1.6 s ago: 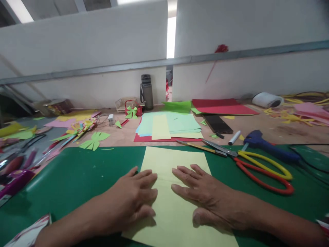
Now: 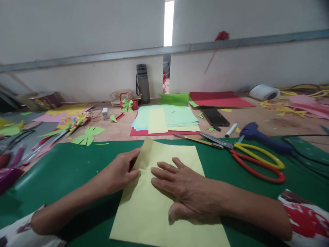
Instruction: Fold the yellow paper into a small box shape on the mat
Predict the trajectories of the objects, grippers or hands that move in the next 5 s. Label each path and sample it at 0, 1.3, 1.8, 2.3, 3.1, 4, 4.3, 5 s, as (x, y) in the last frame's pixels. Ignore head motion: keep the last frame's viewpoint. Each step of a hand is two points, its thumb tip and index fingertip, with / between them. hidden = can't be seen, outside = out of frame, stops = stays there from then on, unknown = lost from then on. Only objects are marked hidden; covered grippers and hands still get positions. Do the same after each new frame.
yellow paper sheet: (168, 189) (169, 186) (179, 176) (185, 189) (169, 182) stops
blue hot glue gun: (260, 136) (260, 136) (260, 136) (253, 131) hidden (197, 150) stops
left hand: (138, 171)/(153, 152) (155, 159)/(160, 146) (156, 154)/(150, 142) (162, 158)/(161, 141) (152, 156)/(153, 150) (149, 159)/(152, 154) stops
right hand: (167, 224)/(151, 186) (178, 195)/(172, 180) (239, 137)/(238, 137) (266, 139)/(262, 127) unknown

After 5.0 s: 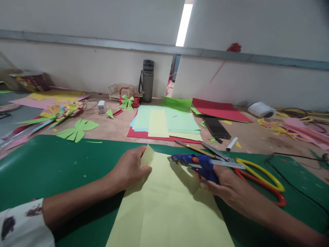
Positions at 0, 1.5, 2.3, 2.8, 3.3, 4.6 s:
yellow paper sheet: (169, 198) (168, 196) (168, 196) (169, 197) (168, 197) (172, 204)
blue hot glue gun: (200, 165) (199, 161) (199, 162) (202, 167) (203, 167) (217, 165)
left hand: (146, 166)/(150, 162) (147, 167)/(149, 162) (146, 166)/(150, 161) (147, 166)/(149, 162) (147, 166)/(149, 162) (156, 160)/(153, 159)
right hand: (198, 178)/(200, 183) (199, 176)/(203, 180) (199, 177)/(204, 182) (201, 179)/(208, 186) (201, 180)/(206, 186) (210, 171)/(207, 146)

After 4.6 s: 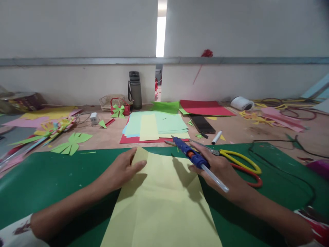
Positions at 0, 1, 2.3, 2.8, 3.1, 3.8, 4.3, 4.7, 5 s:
yellow paper sheet: (161, 197) (166, 195) (170, 192) (174, 193) stops
blue hot glue gun: (194, 156) (213, 145) (220, 149) stops
left hand: (145, 160)/(143, 160) (139, 164)/(140, 149) (159, 152)/(160, 154) (158, 157)/(158, 154) (159, 153)/(159, 151) (156, 155)/(159, 150) (152, 195)/(161, 166) (151, 209)/(160, 165) (153, 210)/(159, 164)
right hand: (194, 163)/(189, 141) (218, 153)/(216, 140) (164, 211)/(155, 184) (171, 193)/(160, 172) (172, 187)/(160, 177) (170, 187)/(164, 186) stops

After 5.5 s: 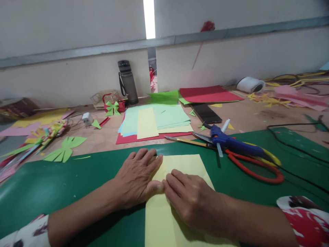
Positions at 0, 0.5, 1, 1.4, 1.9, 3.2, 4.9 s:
yellow paper sheet: (179, 202) (179, 204) (181, 206) (183, 206) (186, 209) (180, 202) (180, 202)
blue hot glue gun: (229, 142) (229, 142) (229, 142) (222, 138) (222, 141) (203, 158) (201, 159)
left hand: (167, 188)/(163, 159) (166, 187)/(164, 161) (163, 194)/(165, 160) (161, 192)/(166, 162) (163, 192)/(165, 161) (164, 194)/(165, 159) (165, 195)/(165, 159)
right hand: (171, 192)/(169, 191) (171, 193)/(169, 191) (171, 193)/(170, 193) (222, 148)/(221, 134) (231, 147)/(222, 130) (200, 173)/(207, 177) (199, 174)/(208, 182)

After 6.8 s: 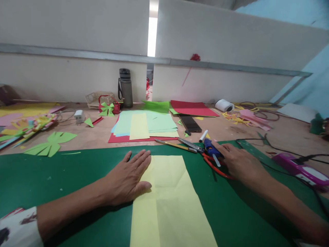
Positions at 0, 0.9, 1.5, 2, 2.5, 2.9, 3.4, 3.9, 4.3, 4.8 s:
yellow paper sheet: hidden (168, 201) (176, 208) (163, 206) (156, 196) (157, 199) (158, 197) stops
right hand: (229, 155)/(212, 144) (201, 198)/(188, 191) (193, 207)/(186, 203) (191, 214)/(184, 225) (176, 207)/(178, 221) (174, 206)/(184, 217) (168, 208)/(166, 215) (170, 173)/(160, 164) (167, 175)/(159, 163) (162, 180)/(156, 167)

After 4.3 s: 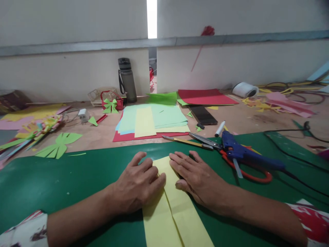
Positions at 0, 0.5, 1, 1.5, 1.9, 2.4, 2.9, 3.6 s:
left hand: (160, 179)/(164, 177) (159, 180)/(163, 177) (155, 182)/(161, 179) (155, 182)/(159, 181) (155, 183)/(160, 181) (155, 183)/(160, 182) (144, 158)/(155, 155) (135, 146)/(140, 132)
right hand: (178, 178)/(168, 164) (173, 184)/(165, 168) (166, 180)/(160, 172) (162, 178)/(157, 168) (163, 178)/(157, 169) (162, 177)/(156, 168) (159, 174)/(151, 164) (153, 177)/(148, 160)

